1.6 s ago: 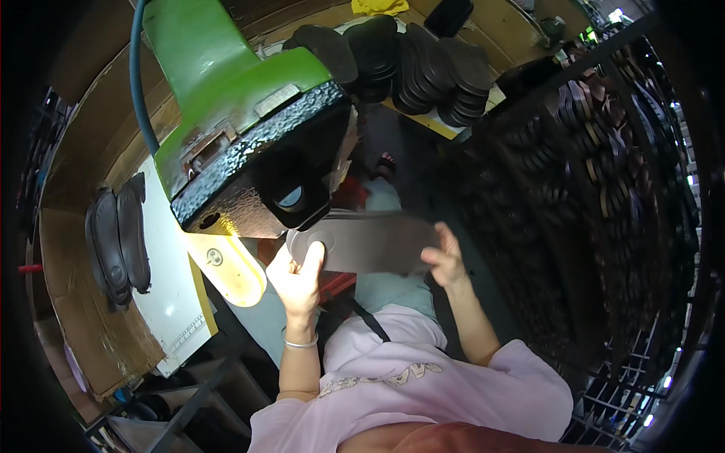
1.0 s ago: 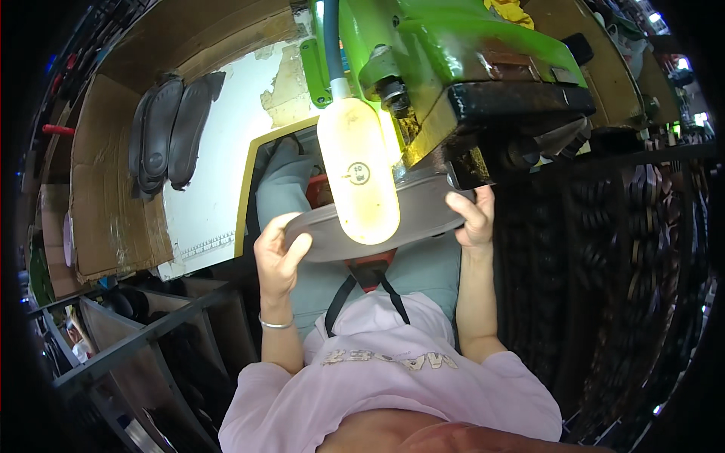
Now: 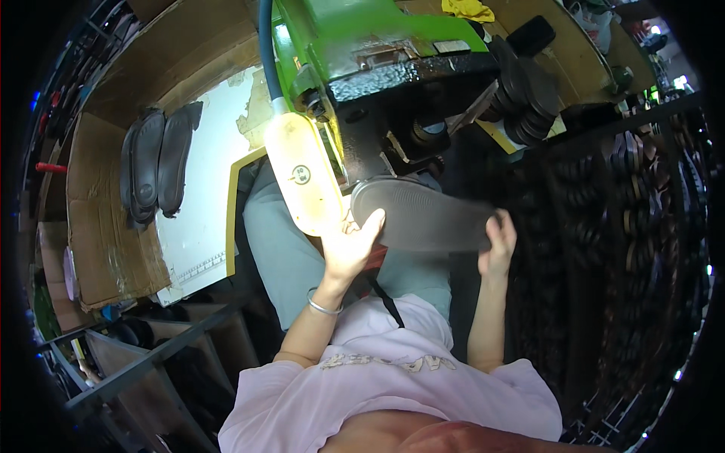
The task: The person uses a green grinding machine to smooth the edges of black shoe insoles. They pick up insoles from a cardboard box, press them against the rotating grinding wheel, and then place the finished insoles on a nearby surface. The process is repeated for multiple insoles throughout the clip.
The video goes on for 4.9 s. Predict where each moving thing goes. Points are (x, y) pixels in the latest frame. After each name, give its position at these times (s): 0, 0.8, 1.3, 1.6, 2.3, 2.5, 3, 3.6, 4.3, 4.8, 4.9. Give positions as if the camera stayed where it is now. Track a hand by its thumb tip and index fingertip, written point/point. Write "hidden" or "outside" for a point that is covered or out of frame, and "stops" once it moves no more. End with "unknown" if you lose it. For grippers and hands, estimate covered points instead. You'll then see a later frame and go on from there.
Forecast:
black shoe insole: (425, 217) (310, 229) (369, 244) (289, 219) (238, 104) stops
black shoe insole: (177, 156) (177, 156) (177, 156) (177, 156) (255, 253) (348, 246) (395, 237) (445, 188) (438, 194) (364, 213) (343, 222)
left hand: (379, 212)/(372, 196) (262, 222)/(257, 210) (372, 279)/(362, 279) (196, 210)/(187, 207) (236, 299)/(194, 264) (307, 282)/(277, 217) (386, 203)/(385, 196) (396, 204)/(397, 190) (384, 205)/(387, 193) (305, 222)/(304, 200) (289, 231)/(287, 211)
right hand: (488, 221)/(487, 210) (397, 189)/(399, 176) (359, 202)/(391, 179) (365, 211)/(360, 197) (323, 213)/(314, 200) (398, 257)/(392, 230) (393, 294)/(391, 264) (509, 164)/(509, 142) (498, 168)/(500, 145) (434, 169)/(435, 143) (417, 182)/(420, 154)

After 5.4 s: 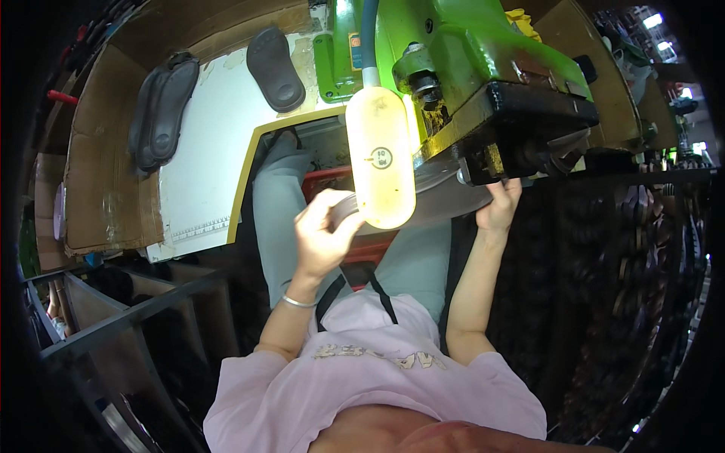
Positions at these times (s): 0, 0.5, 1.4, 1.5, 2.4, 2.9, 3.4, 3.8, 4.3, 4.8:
black shoe insole: (425, 198) (374, 203) (425, 198) (440, 194) (371, 229) (398, 215) (375, 228) (384, 225) (387, 217) (376, 229)
left hand: (359, 212)/(352, 199) (310, 183)/(308, 173) (356, 210)/(336, 198) (395, 210)/(376, 191) (306, 243)/(299, 234) (403, 204)/(383, 192) (368, 220)/(350, 212) (392, 203)/(374, 189) (377, 204)/(364, 195) (379, 196)/(364, 186)
right hand: (487, 172)/(495, 156) (455, 190)/(464, 174) (486, 182)/(497, 169) (510, 165)/(520, 154) (419, 194)/(428, 172) (447, 185)/(461, 174) (406, 200)/(420, 176) (441, 191)/(450, 172) (428, 198)/(440, 180) (429, 196)/(434, 181)

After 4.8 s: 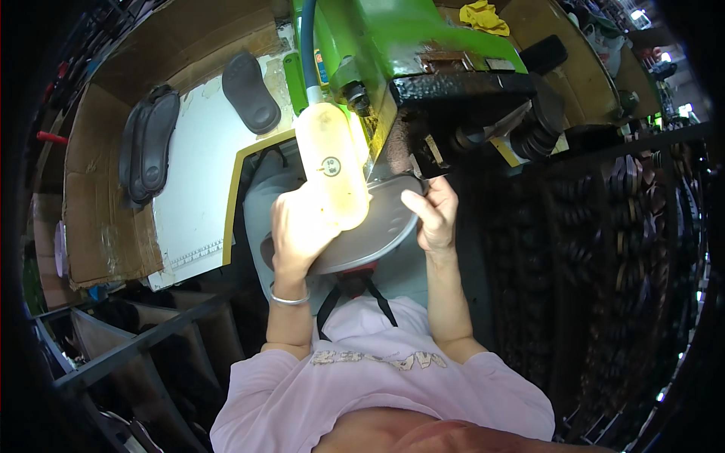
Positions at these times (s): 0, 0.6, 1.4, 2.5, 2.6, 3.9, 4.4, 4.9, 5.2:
black shoe insole: (351, 233) (376, 225) (362, 227) (412, 217) (397, 211) (357, 227) (340, 238) (340, 262) (280, 226)
left hand: (356, 202)/(341, 195) (369, 206)/(369, 198) (358, 209)/(343, 205) (361, 216)/(353, 199) (349, 217)/(339, 200) (328, 218)/(321, 207) (312, 221)/(297, 217) (335, 287)/(324, 283) (199, 229)/(199, 225)
right hand: (406, 196)/(409, 181) (407, 203)/(415, 186) (419, 188)/(426, 177) (480, 225)/(478, 213) (471, 196)/(469, 186) (427, 188)/(429, 172) (398, 196)/(399, 185) (346, 221)/(355, 209) (339, 196)/(337, 194)

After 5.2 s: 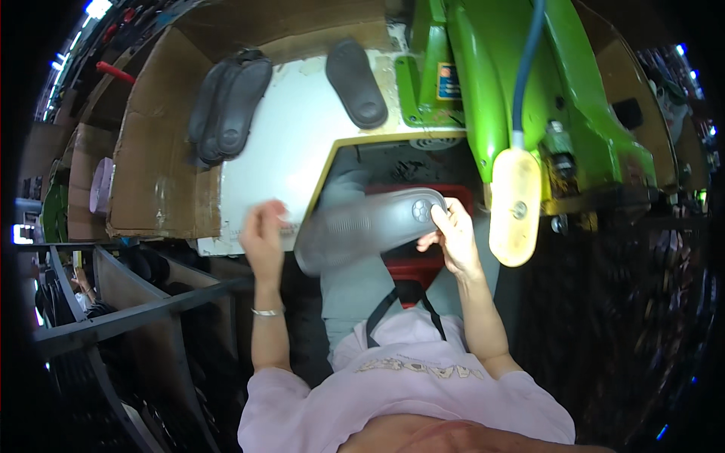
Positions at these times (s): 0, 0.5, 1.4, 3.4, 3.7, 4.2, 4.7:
black shoe insole: (368, 228) (313, 99) (305, 95) (453, 272) (427, 252) (328, 140) (306, 103)
black shoe insole: (241, 105) (248, 104) (440, 267) (280, 188) (280, 188) (271, 184) (343, 230)
left hand: (276, 210)/(275, 205) (247, 142)/(216, 133) (330, 112)/(290, 91) (441, 232)/(430, 225) (414, 242)/(401, 238) (282, 168)/(233, 153) (346, 234)/(321, 208)
right hand: (433, 211)/(429, 208) (329, 142)/(326, 145) (474, 279)/(473, 259) (467, 232)/(475, 220) (436, 238)/(446, 217) (376, 186)/(368, 174) (381, 269)/(374, 238)

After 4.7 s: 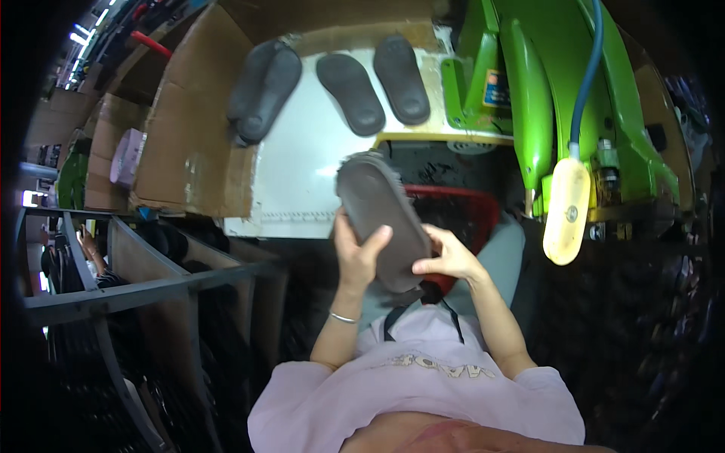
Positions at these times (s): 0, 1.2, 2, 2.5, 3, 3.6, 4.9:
black shoe insole: (383, 221) (536, 257) (487, 263) (492, 266) (547, 260) (561, 255) (553, 239)
left hand: (386, 225)/(362, 197) (494, 241)/(495, 220) (448, 273)/(449, 258) (484, 242)/(484, 232) (509, 243)/(510, 225) (518, 231)/(516, 223) (509, 229)/(505, 215)
right hand: (413, 264)/(408, 233) (572, 280)/(574, 265) (522, 227)/(535, 203) (464, 311)/(463, 292) (583, 271)/(585, 262) (605, 260)/(602, 251) (601, 223)/(597, 216)

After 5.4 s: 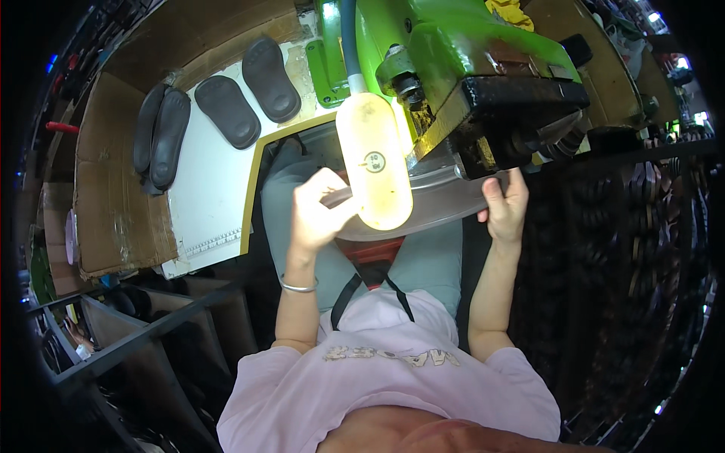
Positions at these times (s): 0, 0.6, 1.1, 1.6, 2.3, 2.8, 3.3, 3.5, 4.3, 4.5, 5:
black shoe insole: (417, 204) (393, 212) (366, 243) (334, 229) (267, 78) stops
black shoe insole: (170, 138) (170, 138) (170, 138) (170, 138) (173, 183) (402, 246) (426, 235) (459, 224) (351, 226) (374, 242) (432, 236)
left hand: (362, 193)/(353, 189) (348, 189)/(333, 191) (331, 256)/(321, 261) (295, 219)/(280, 206) (182, 214)/(159, 208) (395, 242)/(384, 209) (412, 215)/(409, 200) (412, 212)/(410, 196) (300, 232)/(299, 220) (340, 265)/(340, 250) (408, 200)/(406, 191)
right hand: (493, 174)/(488, 165) (468, 171)/(462, 166) (404, 188)/(407, 188) (388, 199)/(381, 193) (295, 168)/(297, 159) (416, 274)/(416, 257) (439, 294)/(438, 266) (506, 244)/(516, 213) (428, 192)/(433, 163) (413, 189)/(419, 165) (429, 295)/(429, 274)

